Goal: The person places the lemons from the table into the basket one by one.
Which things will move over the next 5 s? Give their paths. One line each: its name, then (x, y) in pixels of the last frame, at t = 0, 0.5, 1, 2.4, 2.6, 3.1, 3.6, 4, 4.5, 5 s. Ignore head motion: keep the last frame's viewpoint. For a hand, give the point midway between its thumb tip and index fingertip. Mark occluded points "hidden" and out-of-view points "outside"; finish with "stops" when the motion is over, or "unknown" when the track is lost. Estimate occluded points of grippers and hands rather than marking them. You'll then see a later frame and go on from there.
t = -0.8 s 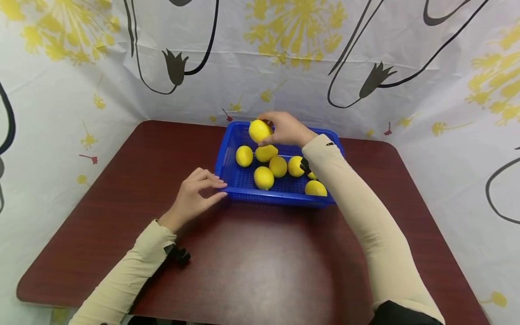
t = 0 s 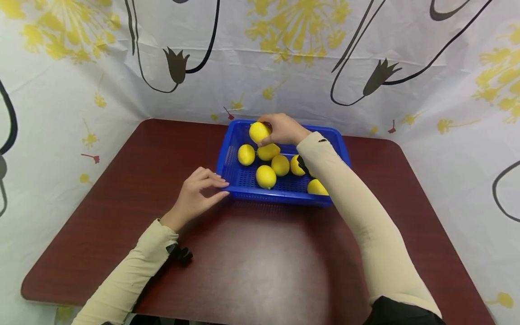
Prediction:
yellow lemon: (259, 133) (257, 136) (256, 141) (262, 152) (262, 153) (263, 154) stops
right hand: (261, 134) (260, 139) (259, 142) (265, 154) stops

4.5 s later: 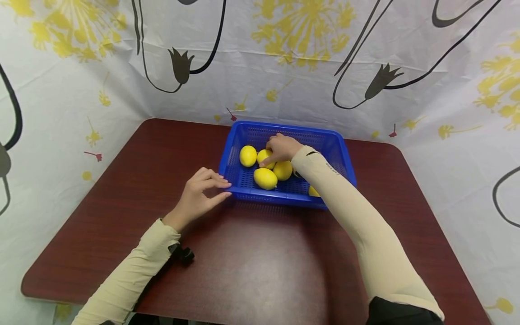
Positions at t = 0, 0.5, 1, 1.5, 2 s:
right hand: (269, 160) (268, 158) (269, 150) (275, 138) (293, 138)

